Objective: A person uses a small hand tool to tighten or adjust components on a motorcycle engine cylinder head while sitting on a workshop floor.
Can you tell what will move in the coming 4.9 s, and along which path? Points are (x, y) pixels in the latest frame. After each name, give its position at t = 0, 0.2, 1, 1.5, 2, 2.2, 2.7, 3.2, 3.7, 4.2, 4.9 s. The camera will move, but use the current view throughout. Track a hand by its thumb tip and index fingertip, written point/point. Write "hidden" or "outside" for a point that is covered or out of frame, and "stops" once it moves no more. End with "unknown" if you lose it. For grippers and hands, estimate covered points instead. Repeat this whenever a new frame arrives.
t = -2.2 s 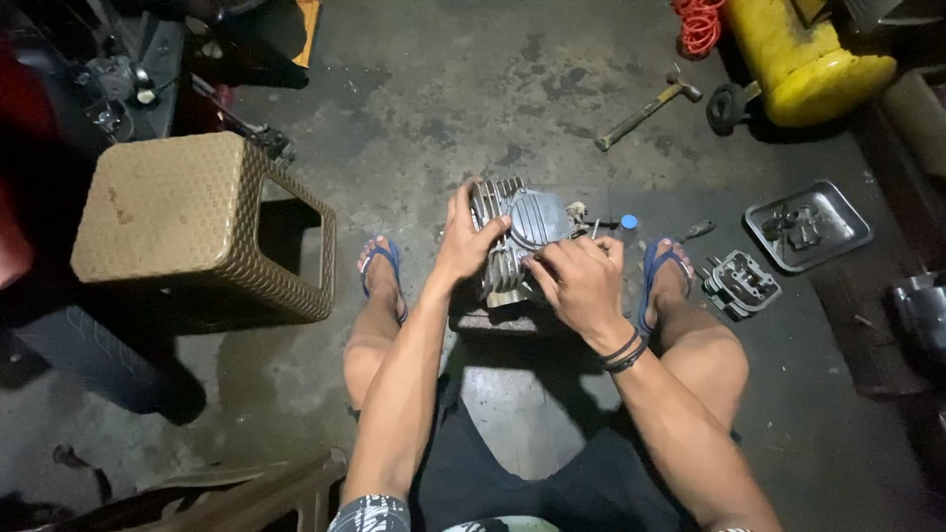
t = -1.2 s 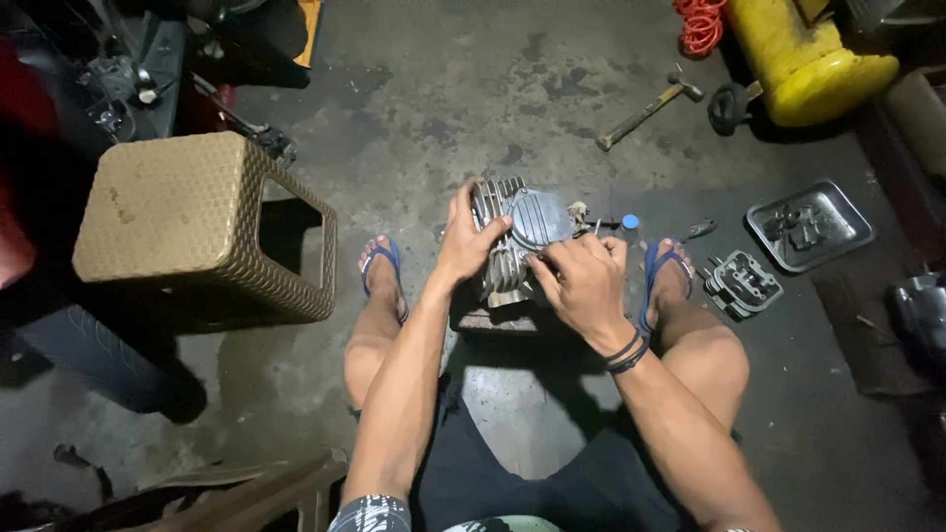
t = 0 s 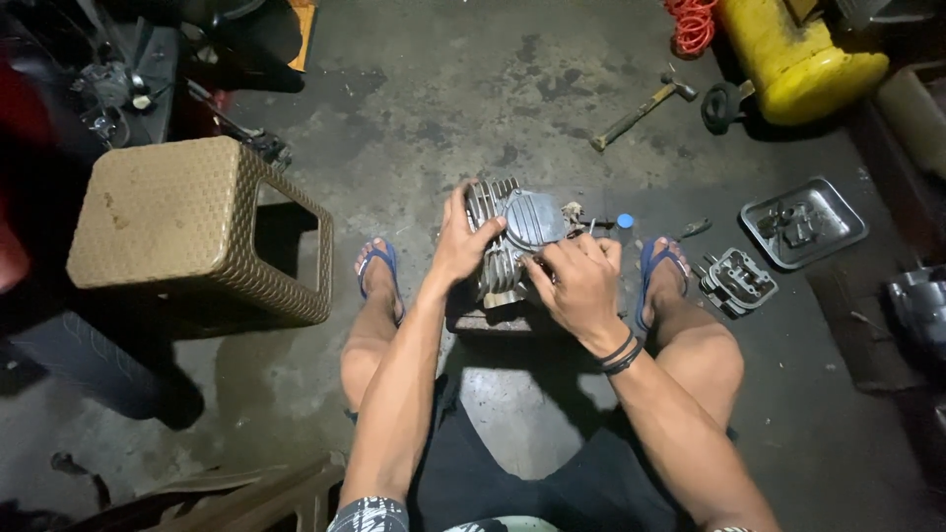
finned silver engine cylinder head: (514, 236) (515, 237) (513, 239) (515, 238) (514, 238) (514, 239) (513, 239) (514, 243) (494, 237) (485, 230) (489, 230)
small thin metal hand tool: (526, 259) (525, 260) (524, 260) (527, 261) (527, 259) (527, 258) (525, 261) (557, 236) (564, 241) (524, 269) (523, 272)
left hand: (507, 223)/(477, 181) (507, 223)/(476, 181) (507, 224)/(477, 181) (508, 223)/(475, 180) (506, 224)/(475, 181) (506, 224)/(475, 183) (505, 224)/(474, 182) (506, 230)/(471, 187) (473, 226)/(438, 194) (466, 226)/(426, 199) (472, 226)/(430, 197)
right hand: (526, 258)/(545, 266) (524, 260)/(542, 266) (523, 265)/(542, 268) (527, 263)/(542, 267) (528, 260)/(542, 261) (528, 259)/(541, 262) (528, 260)/(542, 264) (566, 242)/(563, 239) (575, 247)/(574, 243) (530, 276)/(533, 273) (523, 281)/(531, 283)

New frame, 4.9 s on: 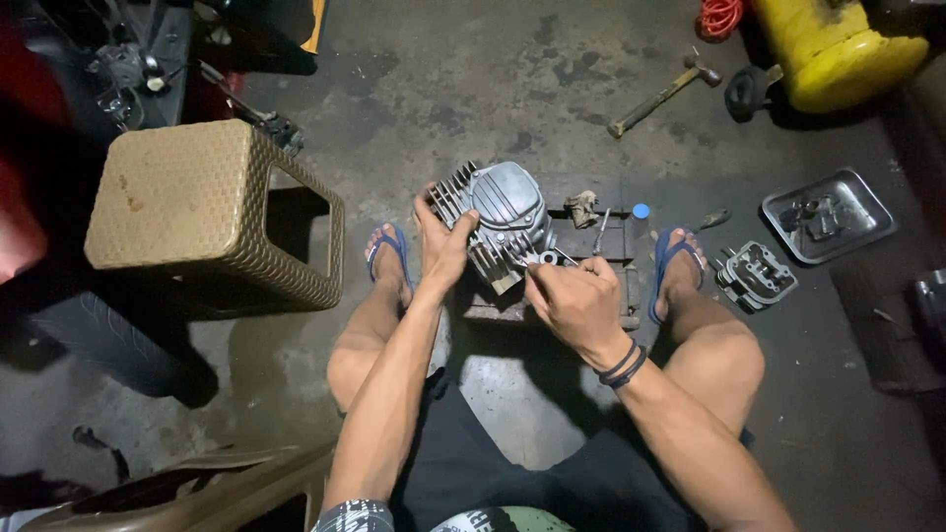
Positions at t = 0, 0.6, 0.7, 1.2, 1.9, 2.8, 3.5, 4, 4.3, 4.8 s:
right hand: (525, 276)/(534, 278) (524, 275)/(535, 282) (526, 275)/(539, 281) (530, 269)/(539, 275) (528, 271)/(538, 276) (534, 267)/(541, 276) (535, 274)/(543, 278) (547, 276)/(552, 275) (548, 269)/(556, 267) (535, 261)/(542, 269)

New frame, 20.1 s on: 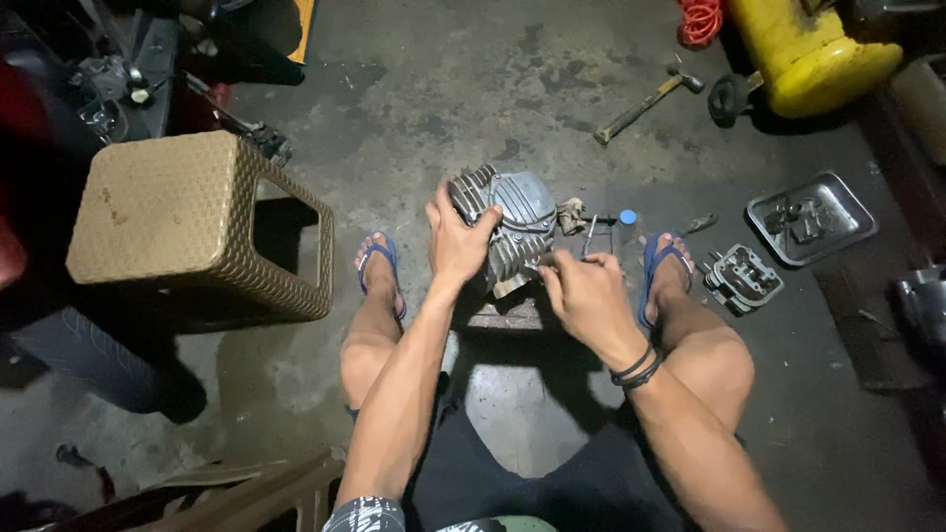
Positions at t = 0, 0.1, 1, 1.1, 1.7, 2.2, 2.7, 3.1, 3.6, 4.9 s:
finned silver engine cylinder head: (506, 226) (506, 227) (507, 226) (507, 226) (507, 225) (506, 226) (508, 226) (507, 227) (507, 227) (528, 188)
small thin metal hand tool: (537, 267) (533, 265) (533, 266) (534, 269) (531, 269) (531, 264) (534, 266) (531, 263) (532, 265) (587, 208)
left hand: (499, 212)/(448, 182) (500, 212)/(447, 181) (499, 211)/(449, 180) (499, 211)/(448, 180) (501, 210)/(450, 179) (500, 210)/(449, 180) (500, 212)/(449, 179) (502, 212)/(451, 180) (502, 212)/(449, 182) (515, 165)/(472, 143)
right hand: (548, 268)/(551, 269) (539, 268)/(544, 268) (540, 273)/(543, 268) (540, 275)/(544, 272) (539, 275)/(546, 274) (538, 269)/(544, 268) (541, 274)/(548, 271) (537, 273)/(543, 270) (539, 276)/(546, 273) (607, 213)/(613, 211)

